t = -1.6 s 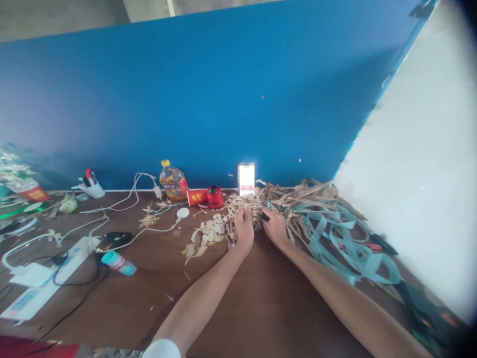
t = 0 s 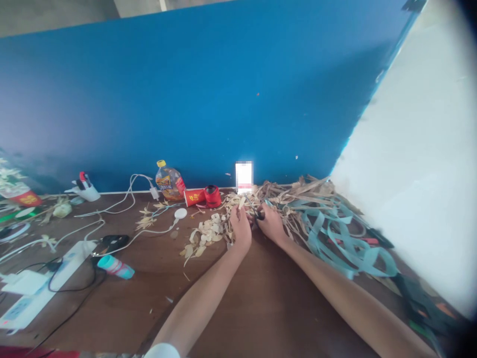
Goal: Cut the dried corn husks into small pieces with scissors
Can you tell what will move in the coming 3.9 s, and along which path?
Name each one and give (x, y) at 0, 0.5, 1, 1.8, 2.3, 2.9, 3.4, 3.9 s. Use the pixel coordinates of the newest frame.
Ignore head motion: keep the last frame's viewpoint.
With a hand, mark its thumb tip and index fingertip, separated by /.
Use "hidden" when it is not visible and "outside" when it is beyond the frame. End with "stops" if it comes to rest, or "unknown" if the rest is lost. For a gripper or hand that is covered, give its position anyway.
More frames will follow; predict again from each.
black-handled scissors: (259, 214) (269, 209) stops
dried corn husk strip: (241, 204) (248, 209) (252, 208) (253, 209) (254, 207) (255, 207) (254, 208) hidden
left hand: (243, 206)/(243, 206) (249, 211)/(251, 217) (252, 211)/(254, 216) (251, 212)/(254, 213) (253, 211)/(256, 213) (255, 209)/(257, 210) (257, 210)/(257, 213) unknown
right hand: (259, 217)/(258, 212) (263, 209)/(263, 202) (262, 211)/(262, 203) (261, 212)/(263, 202) (263, 211)/(265, 202) (265, 208)/(266, 202) (262, 209)/(263, 202) (265, 208)/(267, 198)

